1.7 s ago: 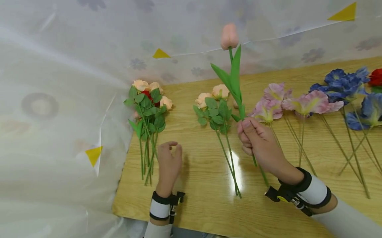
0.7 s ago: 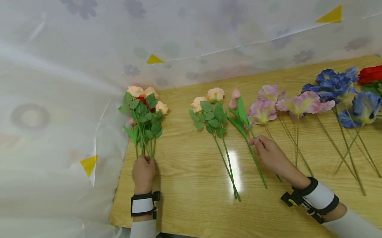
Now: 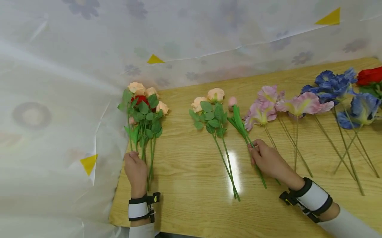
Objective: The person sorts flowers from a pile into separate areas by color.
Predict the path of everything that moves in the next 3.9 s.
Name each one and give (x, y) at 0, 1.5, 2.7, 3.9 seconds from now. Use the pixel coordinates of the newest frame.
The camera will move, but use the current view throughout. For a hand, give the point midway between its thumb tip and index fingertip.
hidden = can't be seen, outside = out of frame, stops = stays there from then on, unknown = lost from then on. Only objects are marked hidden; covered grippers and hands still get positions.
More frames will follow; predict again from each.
peach rose: (130, 119) (126, 94) (210, 91) (220, 127)
left hand: (136, 153) (148, 148) (223, 160) (151, 163)
right hand: (252, 148) (252, 150) (219, 132) (228, 148)

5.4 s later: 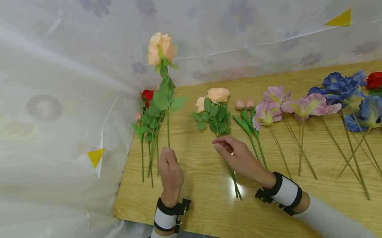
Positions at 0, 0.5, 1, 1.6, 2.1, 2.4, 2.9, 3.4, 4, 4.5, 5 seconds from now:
peach rose: (167, 106) (207, 111) (216, 104) (227, 108) (225, 114) (224, 119) (219, 129) (213, 137) stops
peach rose: (159, 117) (159, 117) (159, 117) (159, 117) (159, 117) (157, 119) (147, 117) (138, 103) (147, 94) (203, 83) (230, 85)
left hand: (172, 156) (202, 156) (212, 155) (153, 164) (155, 165) (151, 162) (146, 162) (145, 160) (159, 159) (199, 163) (222, 163)
right hand: (216, 144) (203, 144) (212, 140) (231, 133) (232, 137) (229, 141) (227, 148) (226, 151) (224, 150) (208, 144) (218, 147)

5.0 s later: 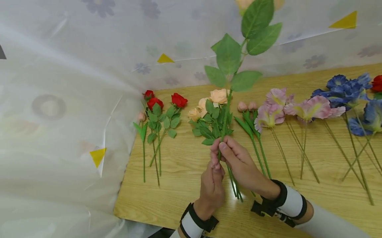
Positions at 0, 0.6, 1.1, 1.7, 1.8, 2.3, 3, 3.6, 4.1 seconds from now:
peach rose: (230, 89) (225, 88) (227, 99) (219, 119) (219, 120) (219, 127) stops
large red rose: (167, 126) (167, 126) (167, 126) (152, 123) (145, 119) (152, 109) (188, 104) (247, 105) (243, 106)
left hand: (222, 165) (159, 151) (157, 160) (153, 157) (152, 156) (156, 149) (191, 150) (237, 161) (222, 156)
right hand: (219, 149) (238, 143) (239, 142) (232, 149) (232, 150) (231, 153) (224, 144) (229, 142) (245, 140)

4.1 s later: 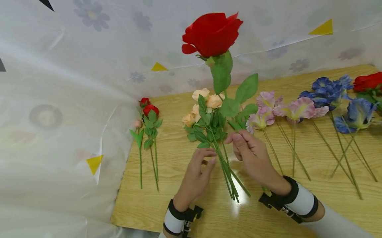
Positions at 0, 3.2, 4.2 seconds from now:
red rose: (154, 136) (169, 101) (243, 104)
left hand: (215, 157) (181, 153) (242, 171)
right hand: (235, 140) (343, 120) (237, 143)

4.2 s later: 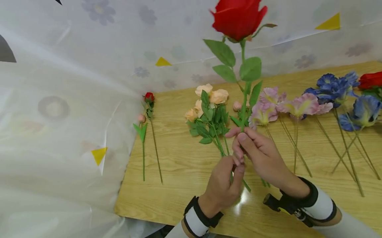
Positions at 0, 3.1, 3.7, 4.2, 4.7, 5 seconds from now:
red rose: (245, 99) (366, 90) stops
small red rose: (154, 136) (142, 104) (149, 75) (187, 52) (228, 43) (258, 44)
left hand: (242, 165) (154, 153) (167, 147) (194, 145) (219, 149) (235, 149)

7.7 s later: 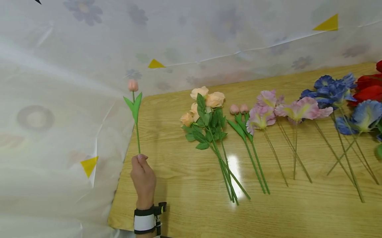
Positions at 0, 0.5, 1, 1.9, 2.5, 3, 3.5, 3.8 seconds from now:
pink tulip: (136, 123) (142, 114) (165, 109) (244, 130) (250, 120) (249, 134) (249, 137) (245, 140)
left hand: (145, 157) (155, 154) (177, 153) (244, 171) (232, 159) (228, 159) (224, 160) (221, 159)

